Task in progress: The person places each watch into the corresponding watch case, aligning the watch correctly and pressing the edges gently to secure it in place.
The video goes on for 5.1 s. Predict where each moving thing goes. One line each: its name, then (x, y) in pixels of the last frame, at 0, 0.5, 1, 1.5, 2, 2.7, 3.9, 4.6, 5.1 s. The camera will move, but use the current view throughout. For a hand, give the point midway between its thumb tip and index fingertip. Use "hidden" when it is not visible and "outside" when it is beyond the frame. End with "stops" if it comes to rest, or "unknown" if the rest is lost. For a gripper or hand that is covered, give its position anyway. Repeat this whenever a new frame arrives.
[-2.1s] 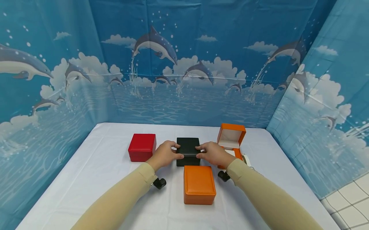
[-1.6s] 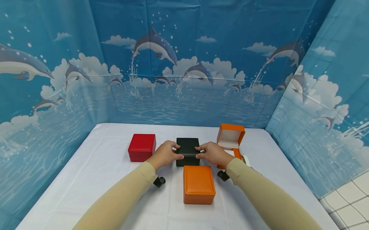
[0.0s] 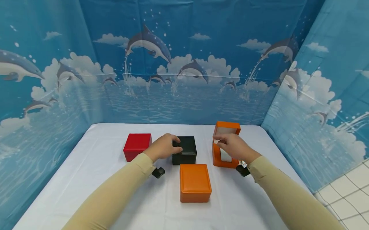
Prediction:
left hand: (187, 147) (211, 142) (229, 142) (232, 145) (230, 154) (229, 157) (229, 157) (230, 155) (230, 154)
right hand: (221, 141) (249, 154) (252, 168) (251, 169) (251, 169) (251, 170) (250, 165) (249, 162) (249, 160)

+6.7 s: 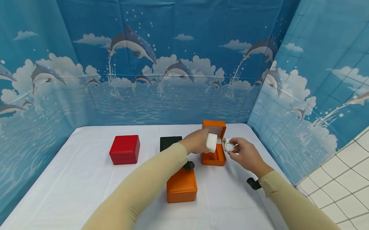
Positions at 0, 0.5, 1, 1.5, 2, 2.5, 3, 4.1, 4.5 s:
white wristwatch: (229, 146) (222, 142) (214, 142) (211, 141) (210, 142) (210, 142) (209, 141) stops
white watch cushion: (212, 142) (206, 143) (203, 144) (202, 143) (202, 143) (203, 142) (202, 141) stops
left hand: (216, 143) (211, 141) (209, 143) (208, 142) (208, 142) (208, 142) (207, 140) stops
right hand: (234, 148) (228, 145) (221, 143) (217, 143) (216, 142) (216, 141) stops

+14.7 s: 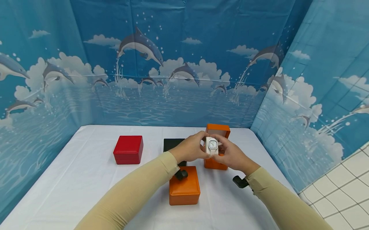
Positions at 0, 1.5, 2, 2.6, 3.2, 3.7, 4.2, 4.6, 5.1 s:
white wristwatch: (213, 145) (224, 142) (224, 144) (221, 147) (220, 149) (218, 149) (217, 151) stops
white watch cushion: (212, 147) (223, 145) (222, 147) (221, 150) (219, 151) (217, 152) (216, 154) stops
left hand: (216, 146) (228, 143) (228, 146) (225, 150) (223, 151) (221, 151) (220, 153) stops
right hand: (216, 146) (231, 143) (230, 145) (228, 148) (226, 150) (224, 151) (224, 153) stops

